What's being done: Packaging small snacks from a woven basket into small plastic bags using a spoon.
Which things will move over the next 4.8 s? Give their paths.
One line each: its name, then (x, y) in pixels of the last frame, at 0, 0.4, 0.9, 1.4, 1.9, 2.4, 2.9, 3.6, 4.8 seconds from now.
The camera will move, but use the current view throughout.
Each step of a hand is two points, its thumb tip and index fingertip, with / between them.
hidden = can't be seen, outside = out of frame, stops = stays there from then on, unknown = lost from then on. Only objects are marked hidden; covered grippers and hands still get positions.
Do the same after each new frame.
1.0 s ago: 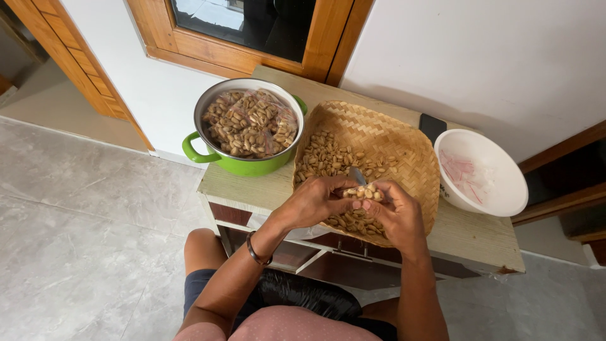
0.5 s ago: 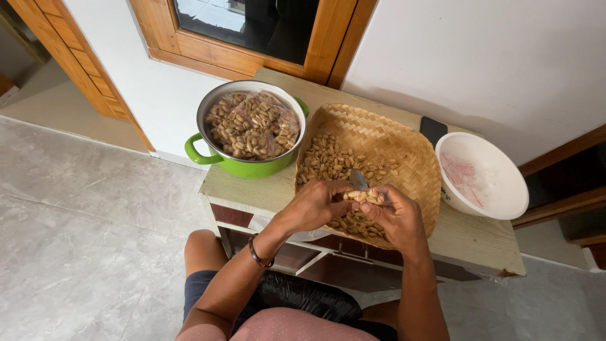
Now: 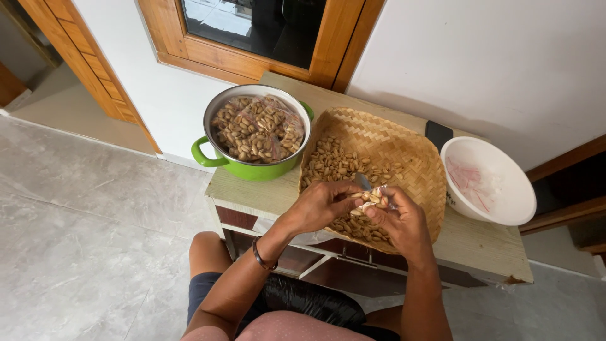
small plastic bag filled with snacks: (371, 199) (370, 202) (370, 199) (362, 203) (340, 163) (237, 99) hidden hidden hidden
left hand: (361, 200)/(368, 189) (362, 197)/(367, 183) (353, 187)/(357, 174) (363, 215)/(368, 195) (339, 175)/(345, 165) (230, 91)/(231, 87) (277, 113)/(262, 94) (279, 114)/(275, 95) (277, 109)/(274, 85)
right hand: (370, 210)/(376, 196) (381, 194)/(378, 196) (388, 193)/(386, 196) (376, 196)/(376, 197) (410, 211)/(417, 195) (407, 210)/(409, 199) (407, 206)/(407, 196) (477, 173)/(478, 158) (476, 157)/(477, 159)

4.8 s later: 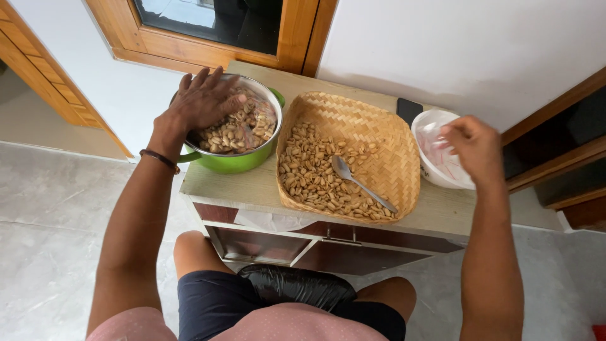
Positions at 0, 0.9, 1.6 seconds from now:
small empty clear plastic bag: (436, 140) (356, 174) (347, 167)
left hand: (244, 98)/(239, 74) (358, 184)/(371, 154) (341, 158)/(344, 158)
right hand: (443, 130)/(444, 132) (359, 162)/(353, 162) (359, 158)/(357, 155)

